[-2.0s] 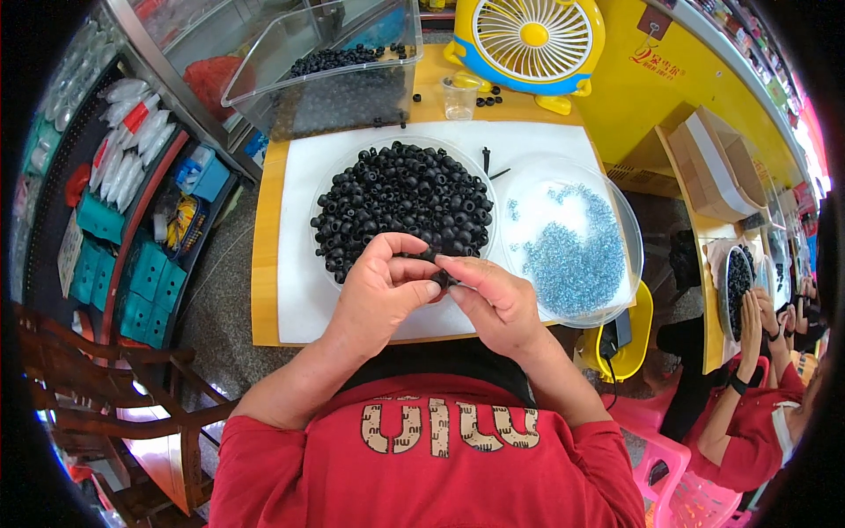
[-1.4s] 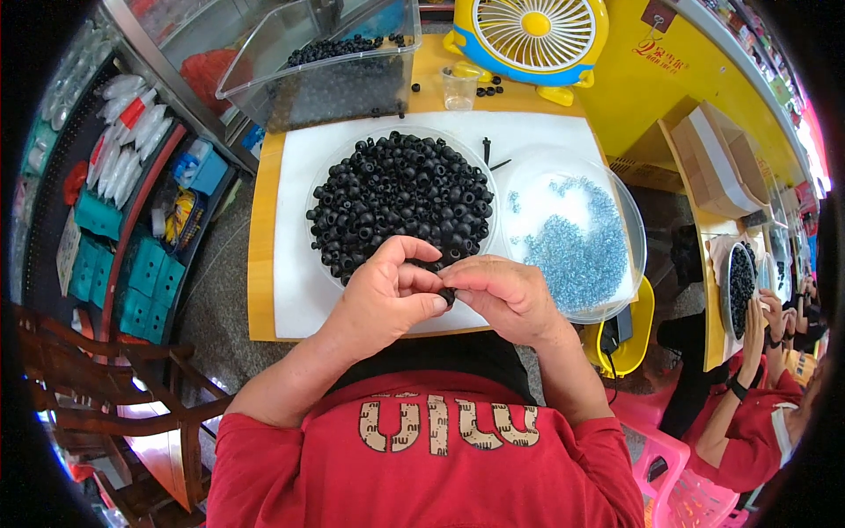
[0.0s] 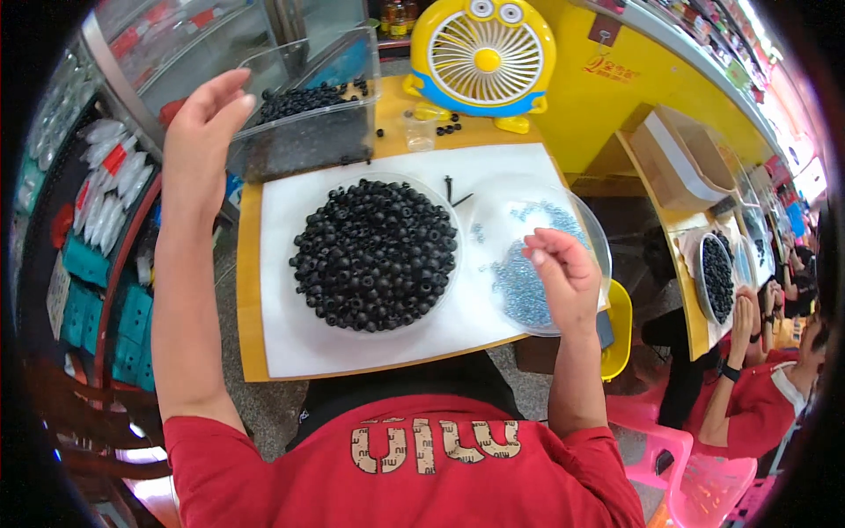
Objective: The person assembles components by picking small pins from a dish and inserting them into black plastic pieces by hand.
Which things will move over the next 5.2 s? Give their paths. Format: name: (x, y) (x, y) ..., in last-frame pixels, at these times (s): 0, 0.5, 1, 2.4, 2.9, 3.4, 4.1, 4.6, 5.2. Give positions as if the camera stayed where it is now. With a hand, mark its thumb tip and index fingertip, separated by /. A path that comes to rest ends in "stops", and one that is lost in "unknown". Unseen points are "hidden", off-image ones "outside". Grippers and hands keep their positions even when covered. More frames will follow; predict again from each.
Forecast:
small clear blue pin: hidden hidden hidden hidden hidden hidden (518, 258) (518, 255) (461, 257)
left hand: (257, 101)/(258, 80) (319, 280)/(325, 273) (311, 294)/(318, 285) (260, 312)/(253, 300) (264, 315)/(257, 301) (406, 249)/(413, 229) (413, 237)/(417, 224) (424, 216)/(433, 204) (391, 247)/(403, 230)
right hand: (531, 257)/(533, 233) (500, 238)/(495, 231) (531, 251)/(515, 236) (516, 245)/(515, 239) (506, 239)/(502, 234) (546, 234)/(543, 231) (530, 253)/(525, 249) (530, 250)/(524, 247) (477, 252)/(470, 246)

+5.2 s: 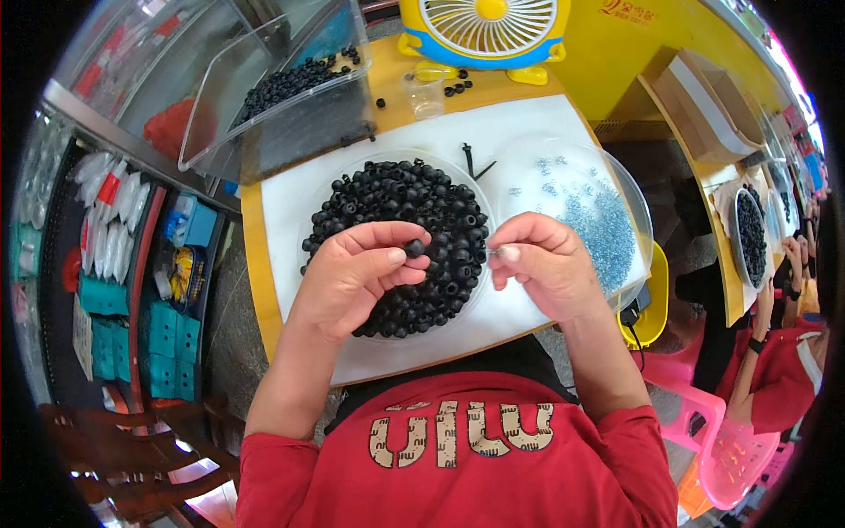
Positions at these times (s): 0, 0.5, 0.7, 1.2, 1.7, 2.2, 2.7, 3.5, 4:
black plastic bead: (415, 248) (412, 278) (403, 272) (415, 289) (409, 308) (356, 282) (360, 282) (433, 285) (430, 287)
small clear blue pin: (491, 252) (421, 281) (426, 278) hidden hidden hidden hidden hidden hidden
left hand: (407, 249)/(419, 226) (406, 278)/(411, 256) (400, 273)/(406, 251) (410, 292)/(409, 271) (410, 315)/(421, 290) (354, 285)/(358, 266) (360, 283)/(363, 264) (430, 286)/(428, 262) (430, 290)/(421, 262)
right hand: (509, 245)/(500, 237) (439, 279)/(432, 269) (444, 275)/(437, 265) (434, 290)/(431, 275) (428, 301)/(424, 282) (391, 234)/(390, 227) (401, 230)/(389, 221) (452, 275)/(442, 268) (451, 279)/(442, 271)

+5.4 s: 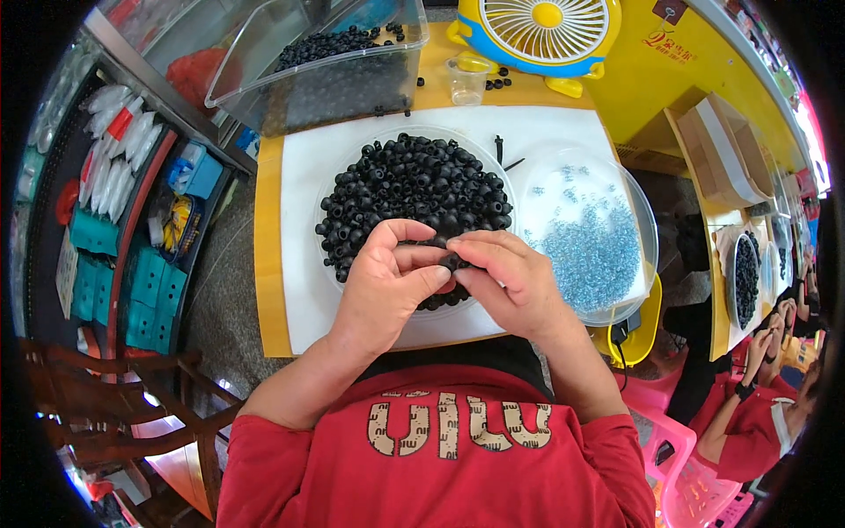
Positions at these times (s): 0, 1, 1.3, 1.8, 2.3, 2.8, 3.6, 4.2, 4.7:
black plastic bead: (449, 263) (463, 253) (456, 257) hidden hidden hidden hidden hidden hidden
black plastic bead: hidden hidden hidden hidden hidden hidden (429, 299) (453, 275) (446, 280)
left hand: (444, 261)/(431, 229) (463, 253)/(448, 224) (455, 254)/(444, 227) (417, 156)/(417, 147) (418, 203)/(422, 187) (415, 299)/(421, 286) (428, 297)/(437, 287) (451, 277)/(462, 258) (444, 280)/(456, 266)
right hand: (469, 265)/(465, 248) (481, 263)/(479, 238) (477, 266)/(474, 240) (600, 231)/(599, 214) (593, 227)/(589, 215) (539, 204)/(531, 187) (607, 211)/(602, 202) (560, 230)/(556, 219) (594, 231)/(592, 220)

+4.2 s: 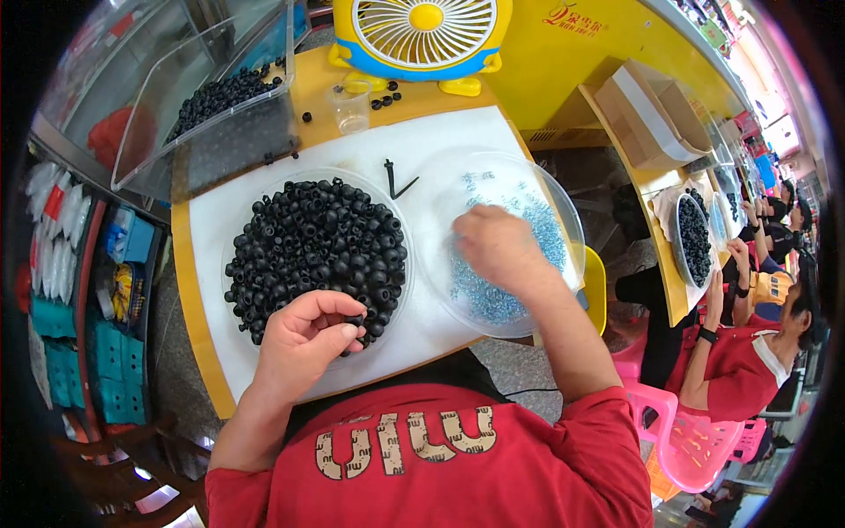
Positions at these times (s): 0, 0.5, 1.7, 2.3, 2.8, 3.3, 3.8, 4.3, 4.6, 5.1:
black plastic bead: (354, 322) (348, 329) (360, 338) (368, 313) (375, 347) (301, 335) (294, 318) (331, 323) (354, 328) (370, 335)
left hand: (353, 324)/(360, 304) (347, 329)/(354, 313) (356, 338)/(363, 322) (367, 318)/(360, 279) (377, 352)/(367, 308) (299, 333)/(301, 320) (294, 320)/(294, 303) (333, 326)/(319, 292) (356, 332)/(341, 296) (367, 336)/(345, 301)
right hand: (470, 243)/(465, 232) (506, 238)/(503, 225) (501, 195)/(500, 191) (419, 302)/(413, 290) (387, 351)/(384, 334) (352, 238)/(333, 229) (337, 252)/(324, 241) (349, 317)/(335, 305) (371, 321)/(359, 308) (386, 343)/(372, 317)

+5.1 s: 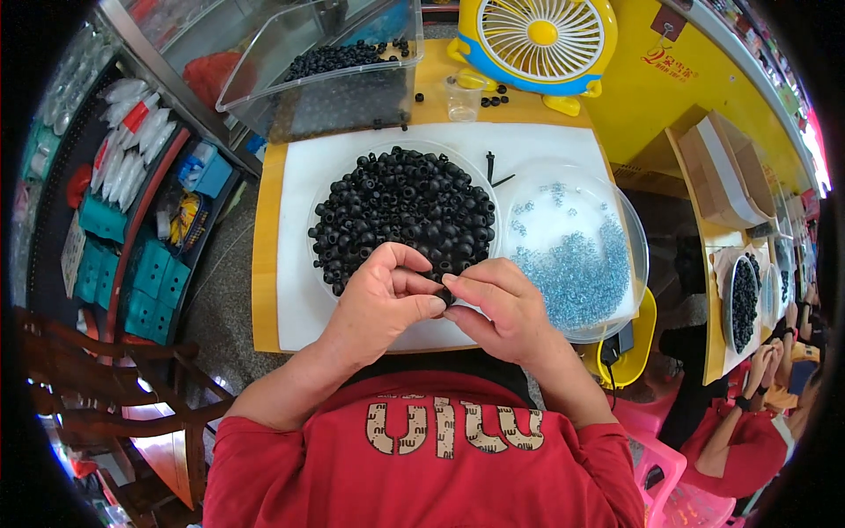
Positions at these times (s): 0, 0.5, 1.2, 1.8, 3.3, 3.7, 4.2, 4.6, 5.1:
black plastic bead: hidden hidden hidden (410, 214) (418, 303) (429, 305) (434, 277) (425, 284) (408, 284)
small clear blue pin: hidden hidden hidden hidden hidden hidden (469, 265) (432, 284) hidden
left hand: (442, 296)/(428, 261) (448, 304)/(433, 271) (382, 132)/(387, 119) (411, 224)/(425, 203) (413, 300)/(416, 285) (426, 304)/(427, 292) (433, 280)/(434, 260) (429, 292)/(425, 255) (414, 293)/(416, 266)
right hand: (456, 309)/(455, 277) (456, 311)/(451, 290) (600, 257)/(597, 240) (584, 216)/(583, 210) (544, 196)/(542, 189) (545, 199)/(544, 194) (484, 259)/(484, 249) (448, 284)/(444, 273) (435, 298)/(426, 276)

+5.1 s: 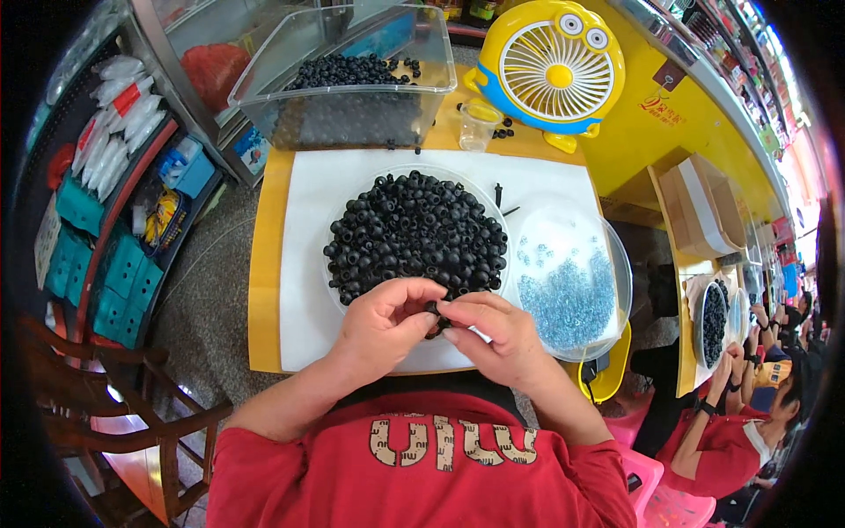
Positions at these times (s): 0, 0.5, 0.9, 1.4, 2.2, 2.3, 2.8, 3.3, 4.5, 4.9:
black plastic bead: (432, 308) (392, 312) (390, 287) (425, 301) (446, 313) (447, 314) (451, 314) (453, 324) hidden hidden
black plastic bead: hidden hidden hidden hidden hidden hidden hidden hidden (420, 247) (433, 309)
left hand: (437, 316)/(440, 290) (394, 316)/(399, 303) (385, 287)/(390, 266) (423, 303)/(418, 273) (445, 316)/(440, 283) (446, 315)/(440, 283) (448, 311)/(434, 282) (450, 320)/(440, 297) (416, 243)/(424, 229) (430, 312)/(441, 292)
right hand: (458, 321)/(453, 300) (435, 209)/(434, 197) (441, 210)/(433, 198) (449, 298)/(442, 282) (465, 306)/(459, 296) (464, 307)/(459, 297) (457, 324)/(462, 298) (457, 332)/(459, 308) (567, 255)/(563, 246) (587, 240)/(582, 230)

